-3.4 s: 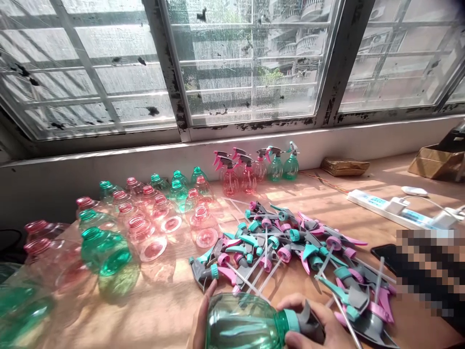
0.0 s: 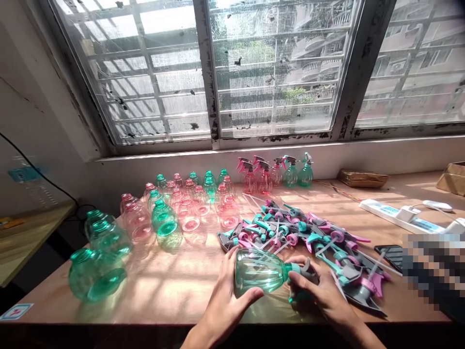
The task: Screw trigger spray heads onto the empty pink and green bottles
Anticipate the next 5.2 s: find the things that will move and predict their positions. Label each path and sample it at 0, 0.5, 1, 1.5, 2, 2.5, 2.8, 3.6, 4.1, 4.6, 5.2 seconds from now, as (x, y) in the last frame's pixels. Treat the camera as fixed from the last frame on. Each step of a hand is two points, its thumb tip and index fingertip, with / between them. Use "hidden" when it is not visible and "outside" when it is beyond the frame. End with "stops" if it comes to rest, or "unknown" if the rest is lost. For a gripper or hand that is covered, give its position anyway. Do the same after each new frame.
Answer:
left hand: (259, 288)/(244, 247) (258, 298)/(233, 244) (253, 290)/(234, 246) (252, 287)/(236, 246) (252, 283)/(237, 243) (252, 284)/(234, 243) (257, 293)/(234, 244) (254, 288)/(231, 243) (254, 290)/(234, 244) (253, 288)/(230, 242) (254, 294)/(232, 245)

